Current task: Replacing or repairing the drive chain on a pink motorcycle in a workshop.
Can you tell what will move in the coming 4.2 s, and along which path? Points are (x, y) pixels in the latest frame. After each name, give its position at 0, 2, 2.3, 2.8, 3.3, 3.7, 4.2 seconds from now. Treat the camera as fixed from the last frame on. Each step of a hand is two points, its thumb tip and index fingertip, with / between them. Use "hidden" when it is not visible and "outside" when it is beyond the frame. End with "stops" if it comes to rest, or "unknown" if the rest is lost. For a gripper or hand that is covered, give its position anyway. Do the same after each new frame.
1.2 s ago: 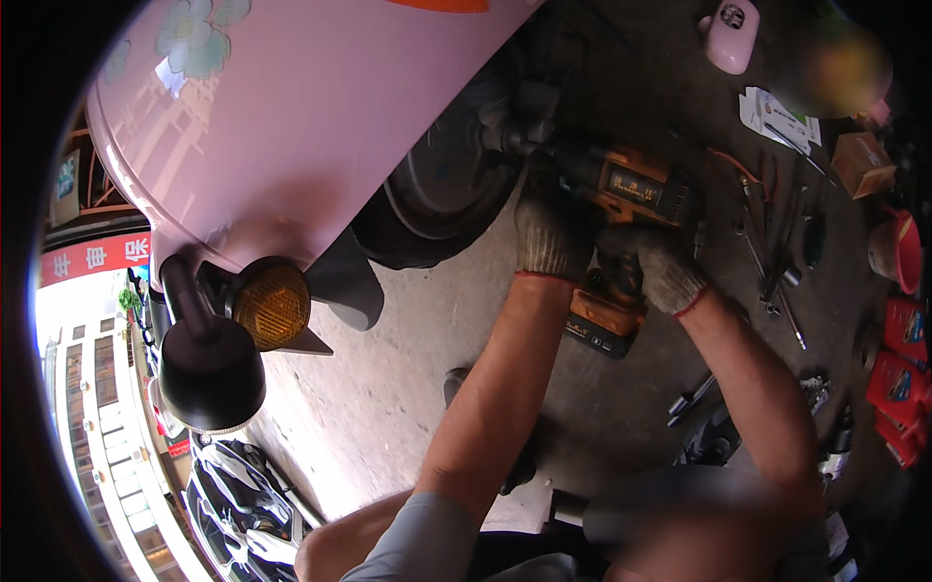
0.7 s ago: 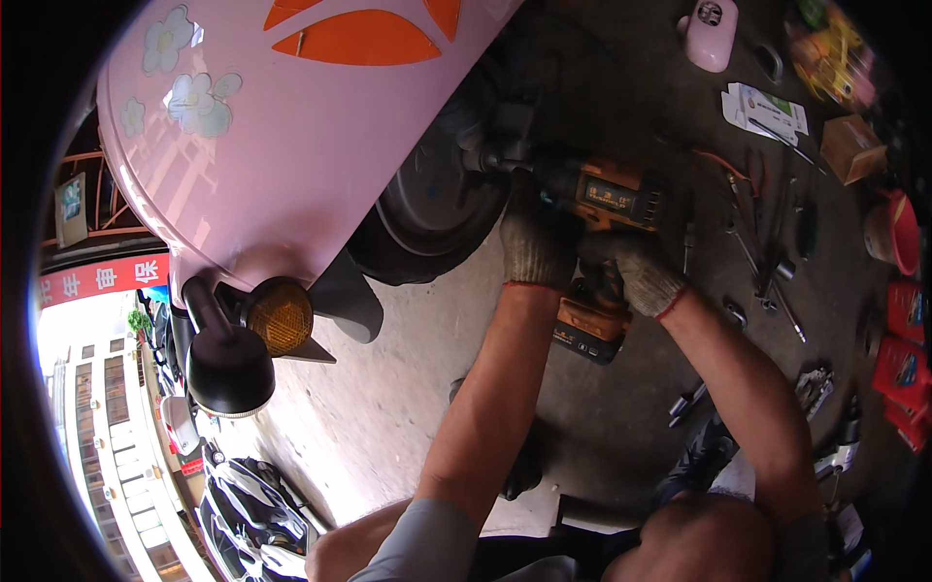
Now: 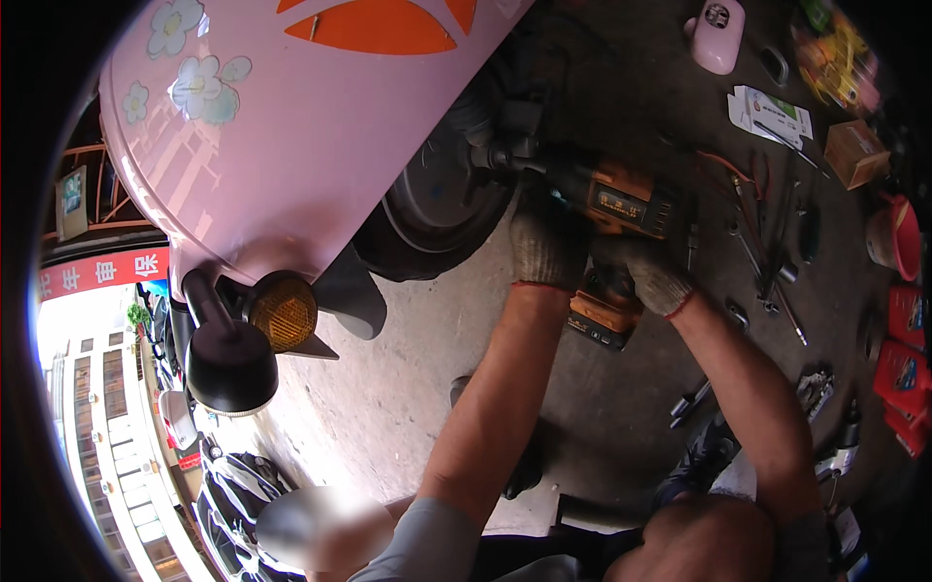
orange and black cordless impact wrench: (612, 230) (687, 401) (694, 427) (394, 389) (373, 358) (406, 385) (415, 382)
left hand: (547, 176)/(561, 169) (625, 343)/(606, 303) (642, 383)/(634, 364) (357, 359)/(347, 360) (330, 335)/(322, 322) (436, 378)/(442, 346) (662, 314)/(672, 286)
right hand: (597, 244)/(597, 235) (617, 394)/(624, 367) (647, 392)/(649, 365) (794, 289)/(795, 269) (784, 266)/(788, 251) (717, 330)/(715, 319) (811, 348)/(812, 341)

